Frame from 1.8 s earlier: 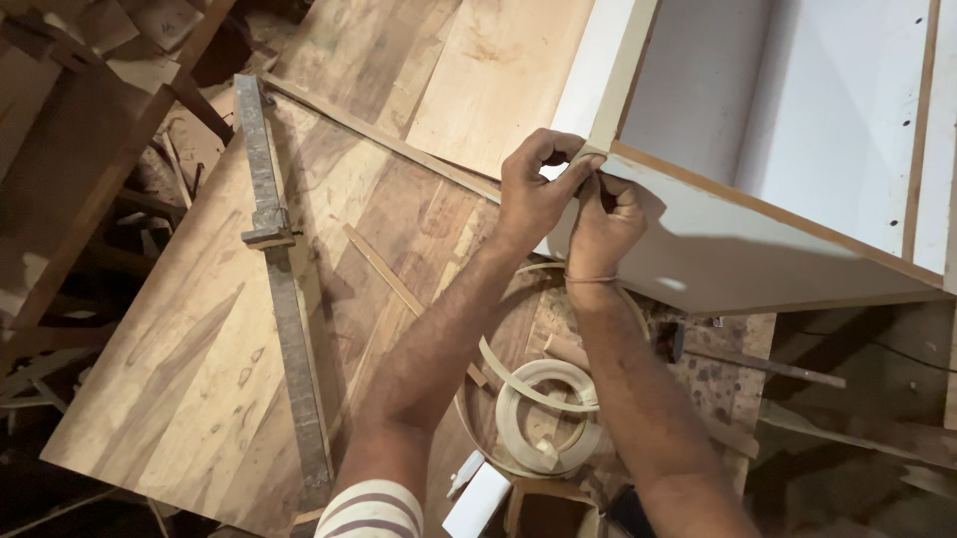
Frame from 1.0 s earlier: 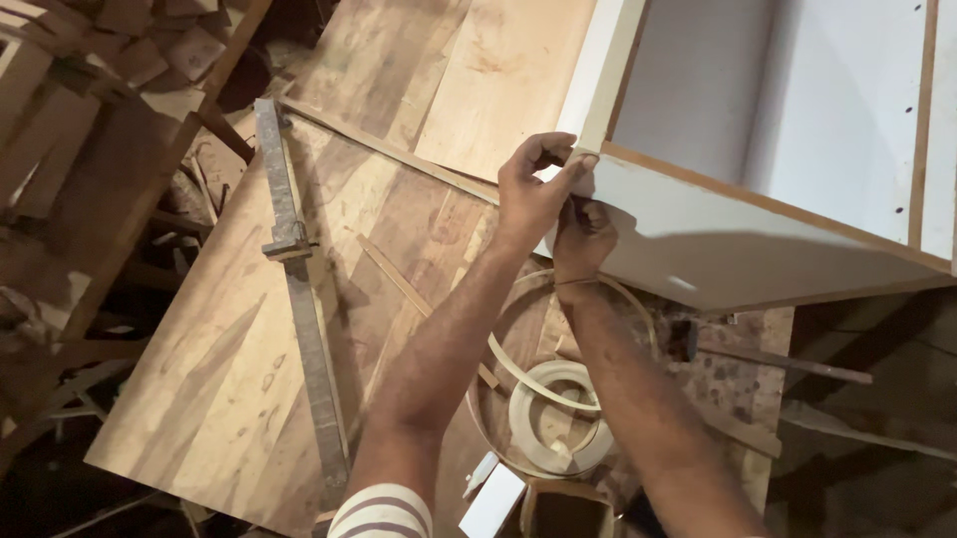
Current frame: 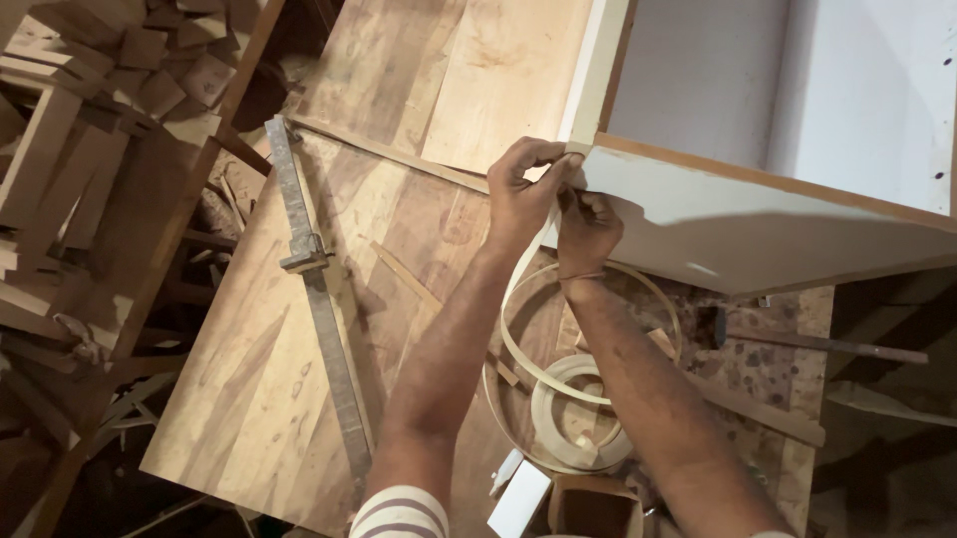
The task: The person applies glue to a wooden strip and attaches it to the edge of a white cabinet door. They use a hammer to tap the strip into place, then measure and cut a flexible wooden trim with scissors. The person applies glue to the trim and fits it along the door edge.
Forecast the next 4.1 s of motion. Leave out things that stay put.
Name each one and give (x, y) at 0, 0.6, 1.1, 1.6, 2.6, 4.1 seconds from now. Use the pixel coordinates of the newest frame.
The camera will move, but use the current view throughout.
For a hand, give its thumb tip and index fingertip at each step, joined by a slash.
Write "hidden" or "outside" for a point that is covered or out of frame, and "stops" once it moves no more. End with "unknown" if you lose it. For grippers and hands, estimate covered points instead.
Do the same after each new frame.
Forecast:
right hand: (566, 189)/(566, 198) (568, 189)/(567, 195) (566, 189)/(566, 195) (565, 189)/(565, 195) (575, 189)/(572, 196) (529, 254)/(534, 253)

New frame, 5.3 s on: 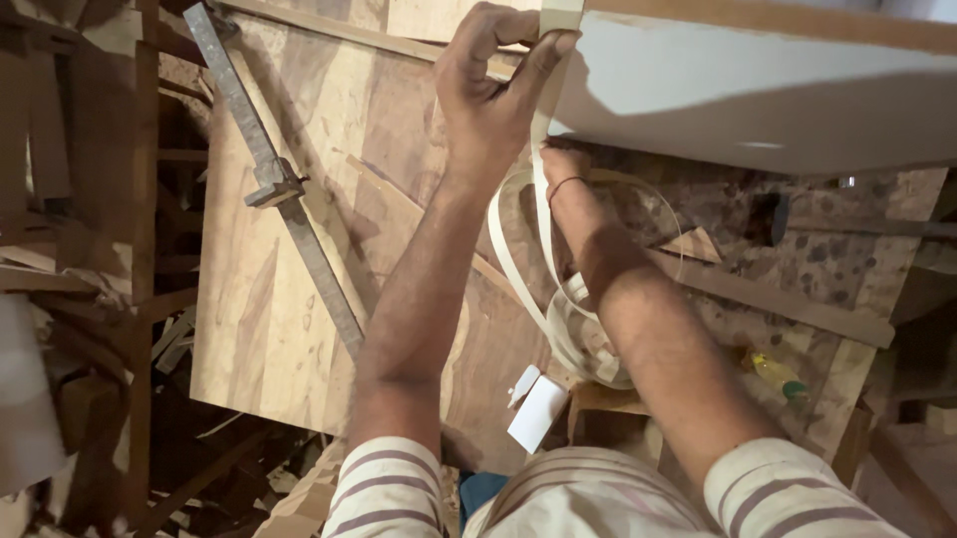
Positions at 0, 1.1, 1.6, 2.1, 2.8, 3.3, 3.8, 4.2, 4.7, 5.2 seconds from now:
long coiled cream edge trim: (547, 254) (555, 248) (555, 250) (550, 251) (545, 374) (585, 424) (646, 410) (645, 336) (660, 352) (675, 379)
left hand: (564, 40)/(545, 33) (562, 42)/(540, 35) (570, 47)/(544, 42) (480, 103)/(465, 100) (464, 495)/(464, 485) (490, 491)/(470, 483) (480, 475)/(478, 468) (455, 442)/(454, 440) (461, 501)/(460, 494) (490, 519)/(488, 513)
right hand: (538, 136)/(540, 132) (539, 142)/(549, 142) (543, 138)/(544, 136) (547, 151)/(547, 144) (497, 373)/(492, 361) (508, 488)/(490, 480) (646, 526)/outside (832, 484)/(840, 483) (865, 446)/(871, 439) (855, 466)/(848, 457)

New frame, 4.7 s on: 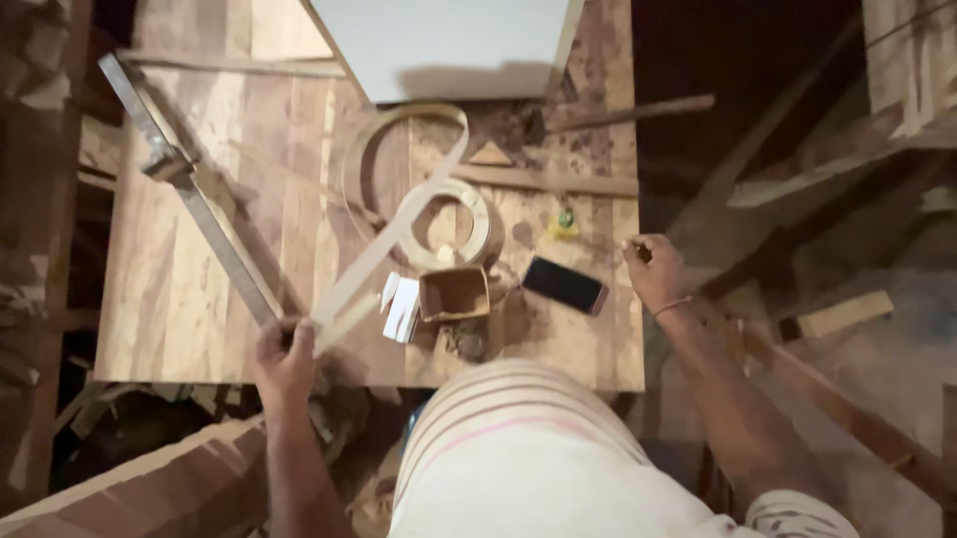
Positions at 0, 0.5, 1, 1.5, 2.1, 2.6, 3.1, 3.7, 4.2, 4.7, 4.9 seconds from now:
long coiled cream edge trim: (434, 179) (445, 192) (454, 207) (467, 213) (504, 209) (522, 223) (488, 184) (484, 176) (540, 111) (570, 118) (570, 147)
left hand: (304, 320)/(308, 324) (328, 328)/(330, 331) (349, 368)/(353, 369) (370, 382)/(375, 382) (466, 441)/(472, 438) (531, 456)/(535, 450) (496, 408)/(498, 398) (542, 404)/(550, 392) (582, 291)/(582, 294) (571, 261)/(569, 266) (564, 278)/(559, 280)
right hand: (627, 244)/(633, 241) (662, 293)/(661, 292) (674, 400)/(681, 401) (665, 265)/(658, 285) (616, 240)/(628, 260) (610, 246)/(616, 262) (617, 14)/(616, 13) outside unknown

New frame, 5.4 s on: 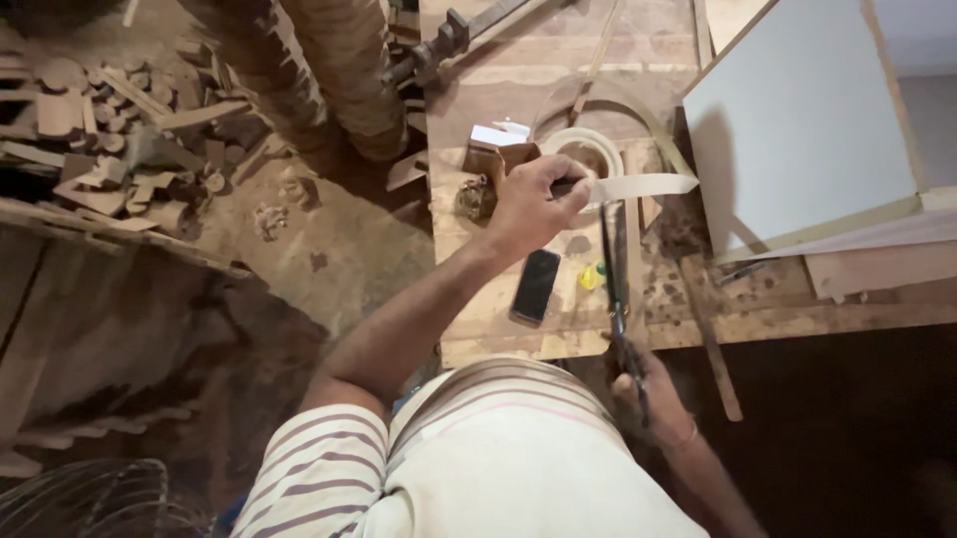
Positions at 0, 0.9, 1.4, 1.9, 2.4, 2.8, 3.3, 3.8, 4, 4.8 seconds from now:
long coiled cream edge trim: (673, 172) (685, 179) (689, 181) (687, 175) (630, 140) stops
short cream edge trim strip: hidden hidden hidden hidden (595, 198) (496, 175) (388, 194) (365, 135) (444, 144) (533, 113)
large black scissors: (618, 314) (612, 279) (602, 272) (598, 267) (633, 262) (687, 312) (658, 311) (656, 280) (655, 289) (658, 295)
left hand: (590, 184)/(588, 175) (601, 207)/(595, 198) (591, 204)/(586, 196) (588, 202)/(582, 196) (586, 190)/(584, 187) (456, 121)/(455, 125) (329, 126)/(331, 120) (411, 167)/(411, 147) (437, 155)/(437, 126) (517, 178)/(547, 145)
right hand: (615, 383)/(606, 340) (610, 343)/(597, 304) (598, 335)/(590, 298) (589, 330)/(586, 301) (615, 321)/(618, 297) (660, 346)/(670, 342) (651, 342)/(668, 342) (636, 312)/(657, 298) (640, 316)/(654, 297) (525, 235)/(529, 221)

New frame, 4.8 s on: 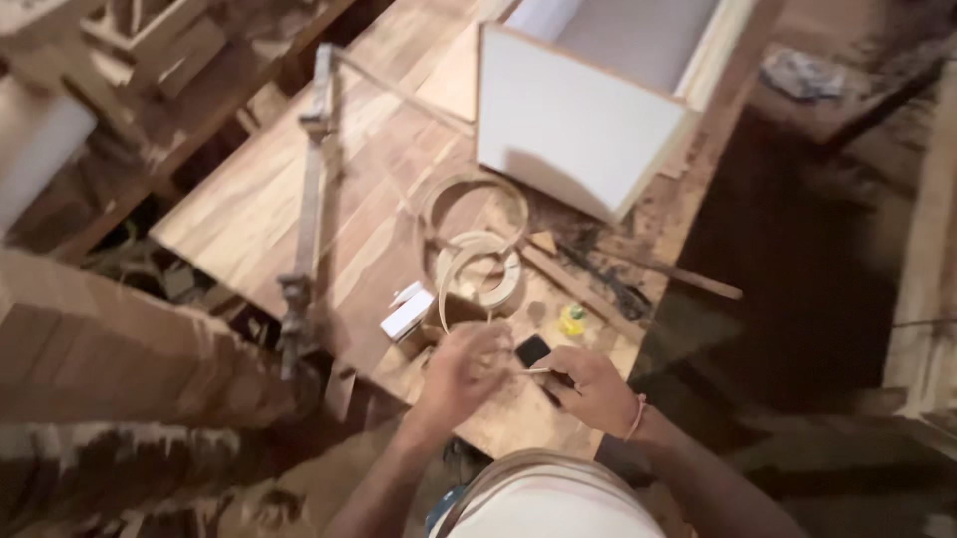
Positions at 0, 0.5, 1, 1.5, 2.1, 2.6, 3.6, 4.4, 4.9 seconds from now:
short cream edge trim strip: (456, 306) (466, 342) (445, 231) (438, 181) (456, 163) (455, 47) (470, 126) (478, 126) (482, 125)
left hand: (501, 358)/(498, 320) (409, 257)/(447, 255) (370, 152)/(373, 154) (386, 114)/(389, 115) (428, 82)/(427, 81) (429, 61)/(427, 58) (467, 78)/(463, 61) unknown
right hand: (544, 379)/(536, 369) (565, 392)/(558, 378) (539, 299)/(534, 300) (526, 239)/(517, 239) (521, 195)/(514, 195) (479, 189)/(473, 193) (465, 179)/(474, 180) (487, 188)/(483, 185) (479, 175)/(479, 173)

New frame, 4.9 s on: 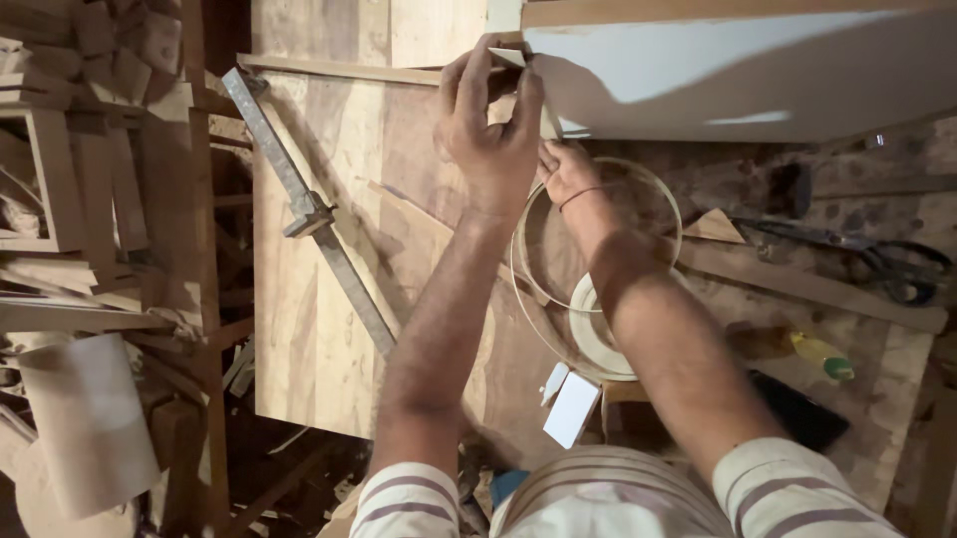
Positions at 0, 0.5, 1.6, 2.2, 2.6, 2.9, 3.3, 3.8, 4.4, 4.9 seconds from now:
short cream edge trim strip: (541, 102) (542, 108) (538, 93) (540, 86) (466, 134) (483, 343) outside outside outside outside
left hand: (529, 71)/(492, 35) (537, 71)/(498, 31) (538, 54)/(501, 7) (536, 47)/(504, 18) (505, 156)/(486, 157) (444, 378)/(433, 372) outside outside outside outside
right hand: (549, 134)/(546, 128) (539, 125)/(520, 120) (547, 125)/(543, 117) (547, 129)/(547, 124) (550, 178)/(549, 181) (644, 332)/(635, 319) (768, 482)/(774, 473) outside outside outside

